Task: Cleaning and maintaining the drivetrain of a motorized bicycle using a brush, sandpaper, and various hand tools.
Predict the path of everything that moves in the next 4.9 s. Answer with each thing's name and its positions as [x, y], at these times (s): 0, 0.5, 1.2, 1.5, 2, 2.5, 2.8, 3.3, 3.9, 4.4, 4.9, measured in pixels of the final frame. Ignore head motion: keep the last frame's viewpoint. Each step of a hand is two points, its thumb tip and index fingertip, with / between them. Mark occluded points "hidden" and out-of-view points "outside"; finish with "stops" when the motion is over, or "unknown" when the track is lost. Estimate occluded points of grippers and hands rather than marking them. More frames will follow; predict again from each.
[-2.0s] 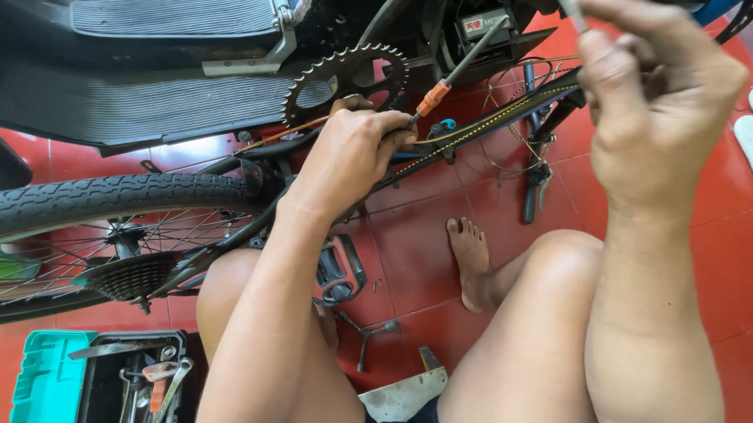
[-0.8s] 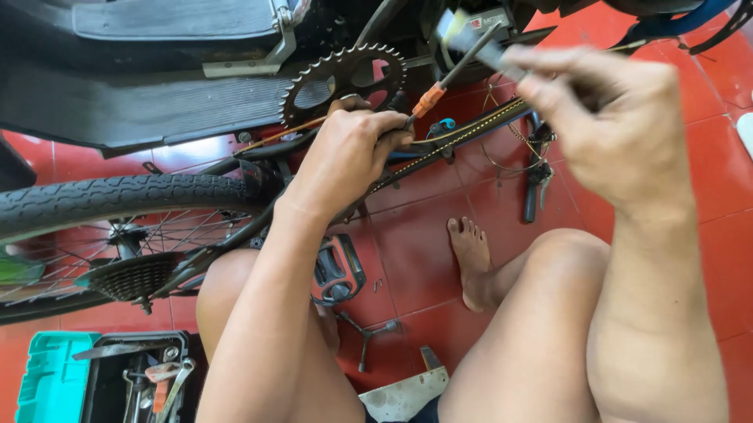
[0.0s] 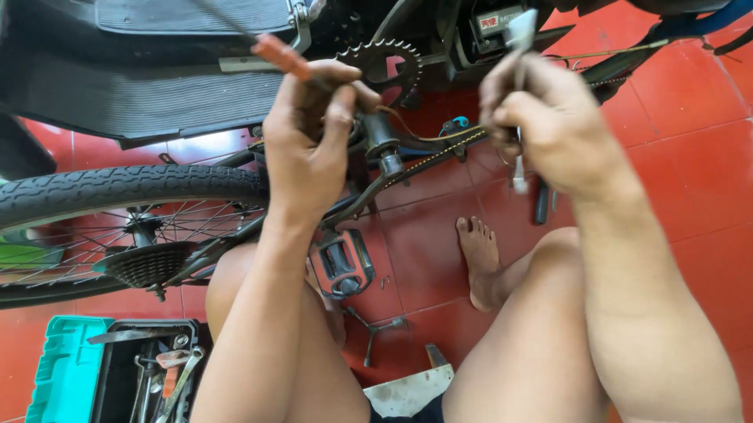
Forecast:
orange-handled screwdriver: [280, 56] [290, 98] [247, 105] [280, 133] hidden hidden hidden hidden hidden hidden [366, 318]
silver open-end wrench: [519, 100] [387, 135] [384, 140] [405, 153] [452, 291] [396, 335] [394, 331] [391, 325] [385, 315] stops
brown sandpaper sheet: hidden hidden hidden hidden hidden [331, 304] [331, 304] [331, 304] [328, 300] [419, 356] outside
yellow-handled brush: hidden hidden hidden hidden [258, 330] [258, 330] hidden hidden hidden hidden [375, 153]
left hand: [348, 98]/[354, 75] [294, 136]/[308, 119] [227, 159]/[235, 142] [251, 178]/[264, 168] [439, 367]/[424, 284] [370, 364]/[361, 361] [304, 301]/[302, 303] [292, 315]/[282, 312] [312, 297]/[310, 295] [389, 363]/[388, 362] [298, 18]/[325, 63]
right hand: [502, 112]/[487, 104] [380, 147]/[413, 173] [390, 145]/[420, 170] [404, 156]/[418, 150] [451, 245]/[451, 252] [391, 305]/[390, 296] [377, 309]/[375, 303] [360, 305]/[362, 304] [346, 303]/[351, 305] [419, 313]/[407, 302] [381, 217]/[384, 143]

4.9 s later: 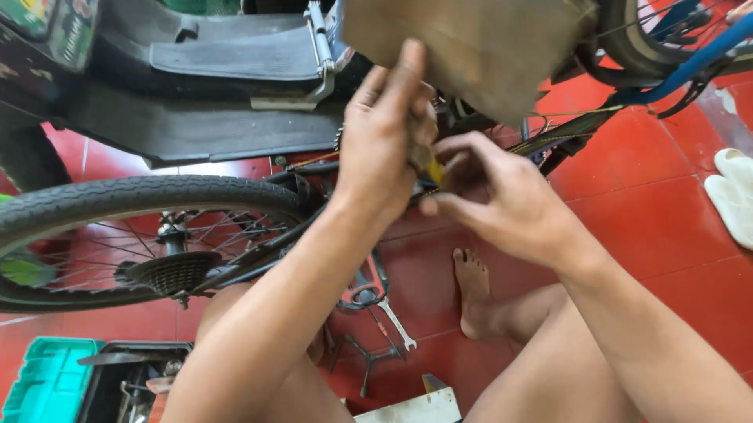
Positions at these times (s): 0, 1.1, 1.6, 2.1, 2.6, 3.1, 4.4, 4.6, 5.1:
brown sandpaper sheet: [465, 47] [384, 94] [384, 86] [364, 98] [369, 99] [377, 85] [378, 86] stops
yellow-handled brush: [428, 162] [525, 45] [551, 48] [436, 92] [426, 89] [512, 80] [445, 142] [435, 147] [476, 171]
bicycle crankset with chainring and pedals: [398, 122] [398, 122] [398, 122] [392, 123] [392, 127] [399, 124] [400, 120] [398, 120] [417, 124]
left hand: [404, 60]/[410, 92] [358, 116]/[369, 100] [357, 120]/[368, 101] [337, 129]/[344, 121] [340, 127]/[346, 123] [349, 119]/[355, 116] stops
right hand: [428, 214]/[432, 156] [535, 78]/[543, 55] [573, 65]/[567, 17] [433, 128]/[421, 100] [420, 114]/[416, 102] [499, 107]/[502, 75] [437, 111]/[409, 73] [429, 122]/[403, 82] [468, 165]/[459, 136]

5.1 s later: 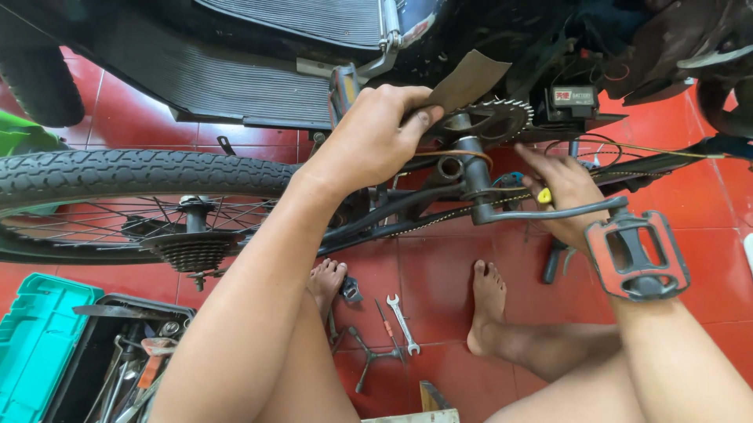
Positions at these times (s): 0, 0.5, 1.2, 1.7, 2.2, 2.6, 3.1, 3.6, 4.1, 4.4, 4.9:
brown sandpaper sheet: [467, 82] [469, 83] [469, 82] [468, 80] [441, 78] [425, 78] [435, 86] [446, 90] [456, 90] stops
yellow-handled brush: [544, 195] [654, 120] [568, 141] [589, 163] [518, 157] [497, 163] [511, 140] [573, 140] [630, 130] [539, 148] [587, 129]
left hand: [428, 115]/[434, 112] [431, 116]/[437, 115] [431, 117]/[433, 119] [431, 115]/[432, 113] [402, 106]/[406, 102] [387, 104]/[392, 100] [400, 114]/[411, 95] [407, 120]/[416, 101] [416, 123]/[422, 107] [417, 124]/[424, 114] [421, 125]/[427, 120]
right hand: [529, 183]/[525, 148] [697, 96]/[650, 112] [554, 174]/[555, 140] [565, 162]/[569, 149] [501, 177]/[514, 147] [483, 173]/[484, 147] [494, 167]/[494, 139] [557, 153]/[555, 131] [605, 139]/[613, 119] [522, 165]/[529, 138] [573, 134]/[575, 117]

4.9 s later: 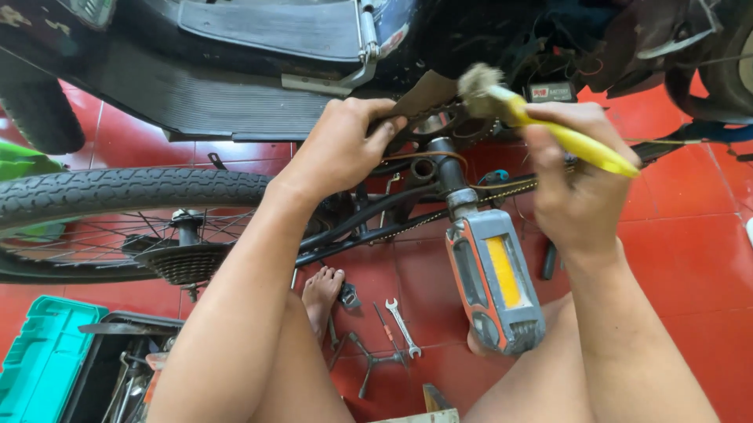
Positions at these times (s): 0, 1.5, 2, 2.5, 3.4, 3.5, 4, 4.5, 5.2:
brown sandpaper sheet: [424, 95] [433, 90] [433, 83] [431, 92] [435, 89] [436, 88] [436, 84] stops
yellow-handled brush: [541, 122] [548, 179] [506, 135] [550, 179] [538, 143] [522, 207] [574, 112] [536, 130] [529, 137]
left hand: [392, 129]/[399, 124] [394, 123]/[404, 116] [401, 122]/[408, 115] [394, 123]/[402, 114] [400, 122]/[411, 119] [398, 122]/[416, 117] [402, 121]/[407, 116] stops
right hand: [530, 128]/[530, 112] [546, 177]/[550, 181] [490, 147]/[493, 124] [582, 176]/[578, 170] [525, 168]/[526, 159] [520, 203]/[524, 207] [565, 131]/[571, 108] [532, 149]/[532, 131] [510, 158]/[517, 134]

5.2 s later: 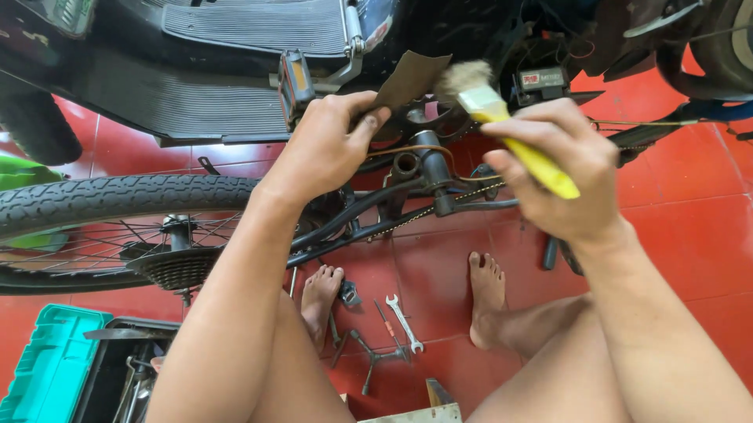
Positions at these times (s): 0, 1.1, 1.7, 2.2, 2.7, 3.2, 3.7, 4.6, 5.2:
yellow-handled brush: [509, 129] [483, 142] [599, 145] [503, 125] [558, 170] [505, 121] [577, 112] [553, 142] [514, 133]
right hand: [492, 151]/[497, 127] [477, 159]/[475, 139] [591, 148]/[583, 147] [497, 137]/[494, 117] [553, 165]/[543, 159] [501, 133]/[491, 120] [569, 119]/[554, 110] [542, 151]/[530, 137] [501, 141]/[503, 135]

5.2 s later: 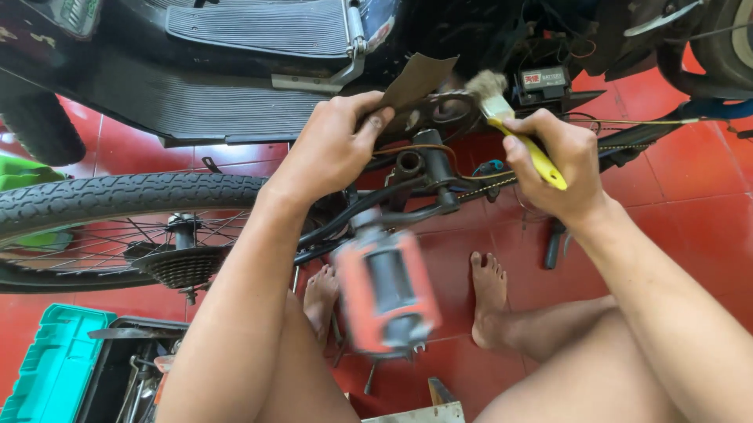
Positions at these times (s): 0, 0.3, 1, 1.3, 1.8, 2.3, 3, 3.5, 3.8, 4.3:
brown sandpaper sheet: [418, 81] [421, 85] [417, 85] [424, 79] [424, 82] [413, 76] [326, 23] [299, 23] [319, 33] [368, 19]
yellow-handled brush: [516, 132] [600, 166] [527, 122] [608, 143] [525, 107] [579, 126] [458, 172] [542, 122] [533, 98] [518, 22]
bicycle crankset with chainring and pedals: [421, 116] [424, 118] [421, 117] [425, 113] [428, 117] [421, 111] [439, 141] stops
left hand: [377, 120]/[399, 113] [383, 122]/[392, 114] [383, 119]/[389, 114] [383, 123]/[386, 121] [389, 122]/[394, 114] [376, 119]/[392, 117] [307, 43]/[308, 27] [282, 29]/[272, 40] [300, 26]/[286, 23] [355, 51]/[342, 45]
right hand: [504, 140]/[505, 134] [596, 165]/[584, 170] [522, 133]/[514, 126] [596, 148]/[582, 147] [524, 112]/[514, 104] [570, 140]/[571, 138] [438, 194]/[436, 176] [528, 129]/[529, 114] [513, 93]/[514, 80] [511, 20]/[515, 8]

